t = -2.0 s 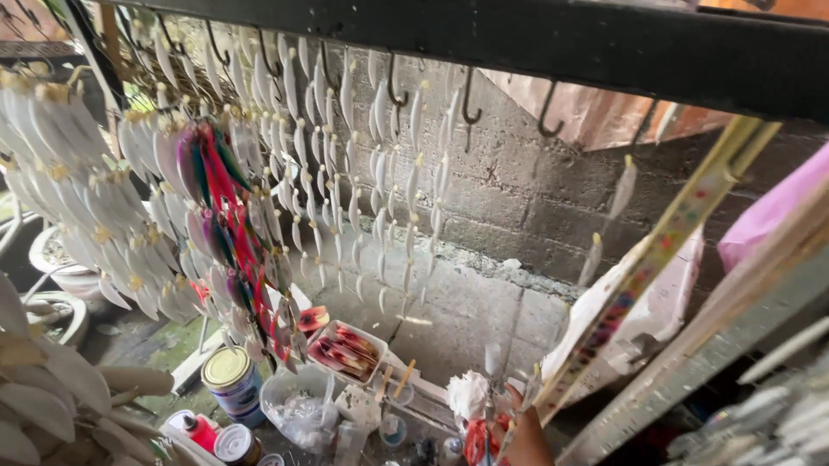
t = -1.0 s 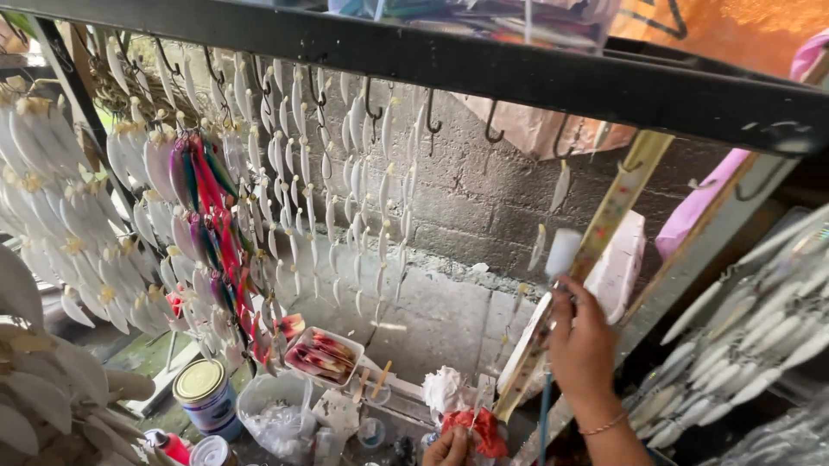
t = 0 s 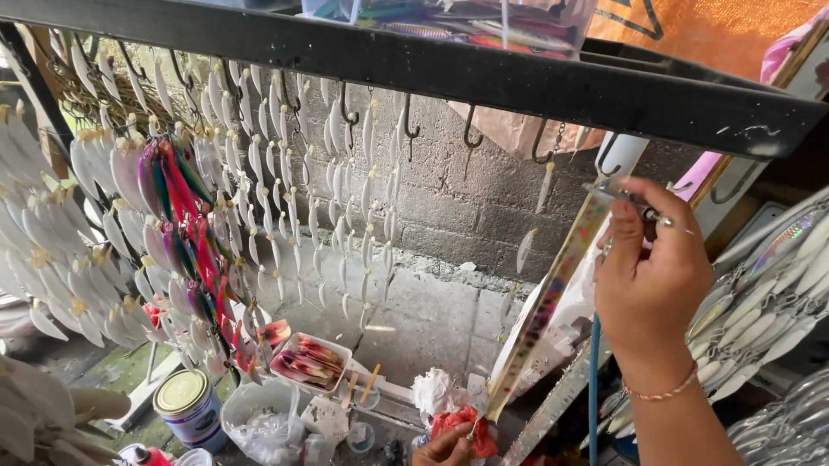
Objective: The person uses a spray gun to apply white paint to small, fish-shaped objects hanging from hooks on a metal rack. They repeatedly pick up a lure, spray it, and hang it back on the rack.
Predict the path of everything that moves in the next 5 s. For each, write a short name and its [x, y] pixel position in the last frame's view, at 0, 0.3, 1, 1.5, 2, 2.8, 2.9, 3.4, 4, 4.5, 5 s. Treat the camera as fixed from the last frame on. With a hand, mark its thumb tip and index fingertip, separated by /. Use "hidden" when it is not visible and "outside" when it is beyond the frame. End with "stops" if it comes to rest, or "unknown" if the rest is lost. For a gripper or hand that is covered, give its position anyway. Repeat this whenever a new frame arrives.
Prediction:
airbrush with white paint cup: [624, 197] [601, 244] [598, 244] [604, 233] [612, 192] [595, 241] [591, 247] [608, 225] [608, 213] [620, 195] [618, 212]
right hand: [622, 208]/[629, 191] [600, 256]/[614, 235] [604, 256]/[617, 236] [605, 246]/[623, 230] [620, 205]/[632, 189] [603, 252]/[617, 236] [599, 259]/[613, 241] [617, 234]/[633, 221] [620, 225]/[634, 209] [628, 212]/[641, 193] [627, 225]/[642, 213]

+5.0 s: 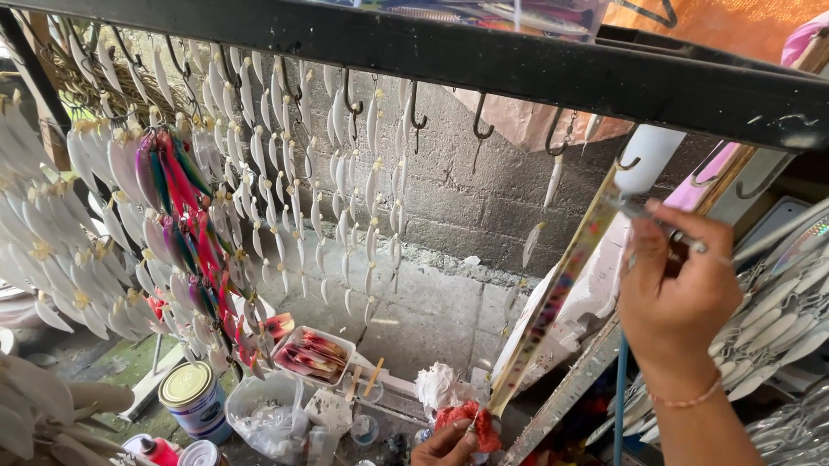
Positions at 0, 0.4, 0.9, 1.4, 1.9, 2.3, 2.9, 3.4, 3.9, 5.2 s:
airbrush with white paint cup: [635, 208] [608, 253] [605, 248] [607, 264] [596, 278] [587, 302] [588, 309] [602, 284] [608, 268] [602, 272]
left hand: [475, 434]/[469, 420] [477, 434]/[473, 419] [473, 434]/[466, 418] [473, 433]/[476, 423] [472, 430]/[484, 428] [474, 432]/[482, 427] [483, 439]/[476, 426] [474, 436]/[467, 421] stops
right hand: [644, 223]/[660, 209] [619, 268]/[631, 249] [615, 267]/[628, 246] [610, 286]/[625, 266] [602, 295]/[619, 283] [599, 321]/[611, 301] [599, 328]/[611, 309] [614, 303]/[628, 291] [616, 289]/[629, 274] [613, 293]/[630, 277]

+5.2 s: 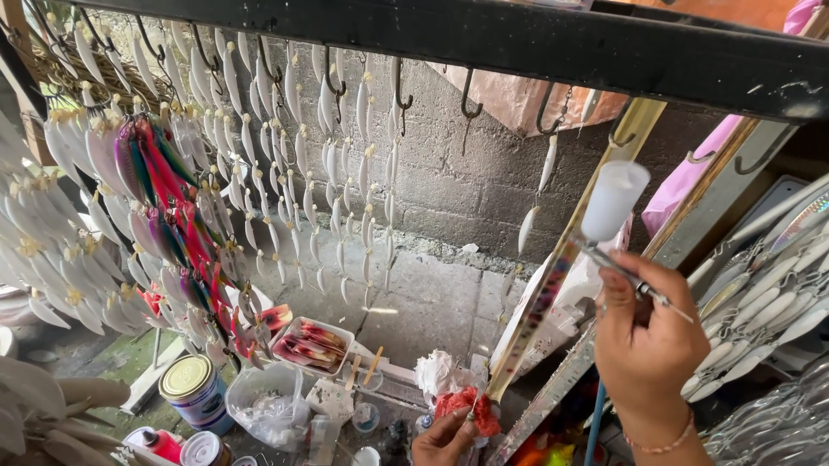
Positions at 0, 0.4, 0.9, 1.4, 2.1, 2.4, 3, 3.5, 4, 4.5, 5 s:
airbrush with white paint cup: [598, 255] [587, 276] [571, 301] [579, 301] [561, 355] [582, 318] [588, 317] [586, 319] [578, 344] [566, 358] [574, 356]
left hand: [474, 423]/[465, 405] [474, 419]/[468, 404] [477, 424]/[463, 402] [482, 425]/[469, 409] [478, 422]/[479, 411] [476, 422]/[481, 414] [483, 425]/[484, 415] [488, 427]/[487, 415] [492, 433]/[484, 416] [489, 427]/[484, 412] [491, 433]/[483, 414]
right hand: [610, 277]/[626, 260] [600, 293]/[616, 282] [585, 320]/[595, 299] [588, 324]/[600, 305] [568, 373]/[580, 352] [592, 344]/[603, 323] [600, 341]/[614, 324] [596, 344]/[611, 326] [589, 365]/[605, 350] [578, 374]/[586, 357] [582, 375]/[594, 360]

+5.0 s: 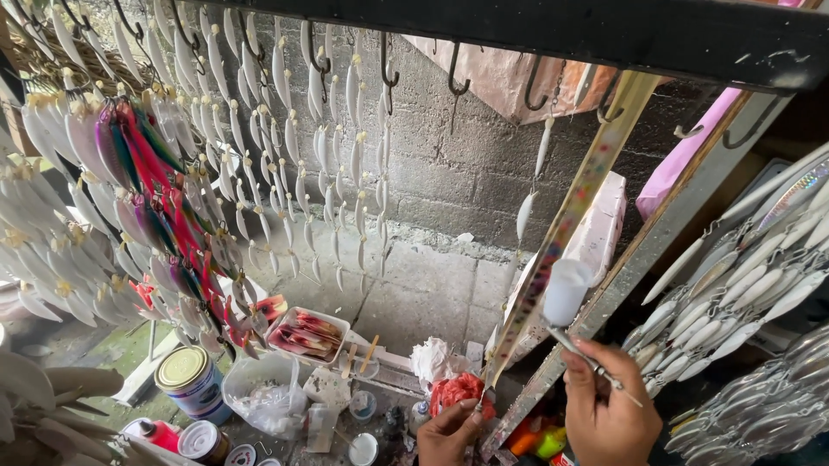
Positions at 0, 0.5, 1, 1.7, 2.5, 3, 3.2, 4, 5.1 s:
airbrush with white paint cup: [562, 337] [565, 310] [579, 293] [570, 301] [557, 348] [570, 344] [558, 403] [567, 382] [558, 400]
left hand: [484, 416]/[475, 398] [477, 410]/[473, 396] [485, 414]/[476, 397] [478, 410]/[473, 395] [485, 418]/[479, 402] [499, 430]/[490, 415] [492, 428]/[486, 410] [499, 427]/[493, 411] [500, 429]/[496, 414]
right hand: [570, 355]/[582, 341] [577, 332]/[589, 315] [587, 318]/[597, 301] [582, 323]/[595, 306] [565, 368]/[578, 348] [582, 362]/[595, 349] [568, 416]/[573, 392] [578, 404]/[588, 388] [578, 420]/[580, 400]

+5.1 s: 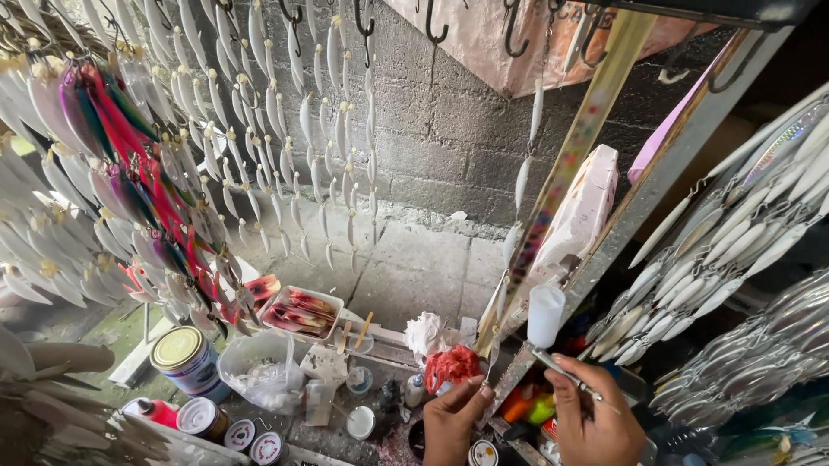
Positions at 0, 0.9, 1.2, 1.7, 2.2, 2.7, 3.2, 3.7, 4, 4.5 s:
airbrush with white paint cup: [543, 356] [562, 329] [547, 360] [551, 352] [552, 331] [554, 321] [555, 339] [541, 357] [555, 330] [556, 324]
right hand: [562, 374]/[564, 355] [571, 353]/[583, 334] [562, 376]/[566, 359] [562, 368]/[572, 356] [564, 356]/[574, 338] [563, 351]/[576, 330] [561, 361]/[576, 346] [555, 372]/[560, 357] [566, 355]/[578, 336] [561, 352]/[574, 330]

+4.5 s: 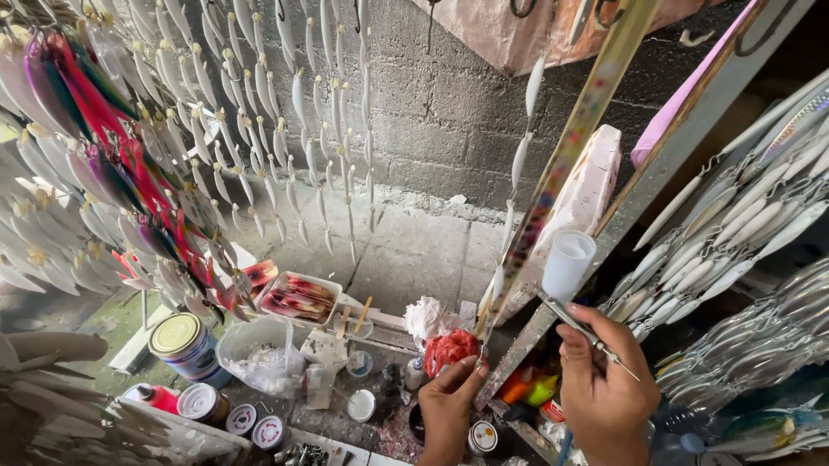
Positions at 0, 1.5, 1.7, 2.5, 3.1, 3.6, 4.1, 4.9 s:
airbrush with white paint cup: [557, 309] [537, 383] [540, 370] [542, 355] [542, 357] [541, 362] [538, 382] [551, 354]
left hand: [487, 372]/[478, 357] [483, 370]/[488, 359] [482, 370]/[491, 363] [476, 368]/[496, 377] [470, 363]/[490, 391] [477, 364]/[487, 395] [473, 364]/[489, 390] [487, 377]/[487, 377]
right hand: [562, 338]/[576, 316] [546, 398]/[552, 382] [546, 389]/[559, 376] [552, 376]/[561, 358] [550, 380]/[561, 361] [544, 381]/[558, 368] [541, 398]/[554, 385] [555, 376]/[567, 360]

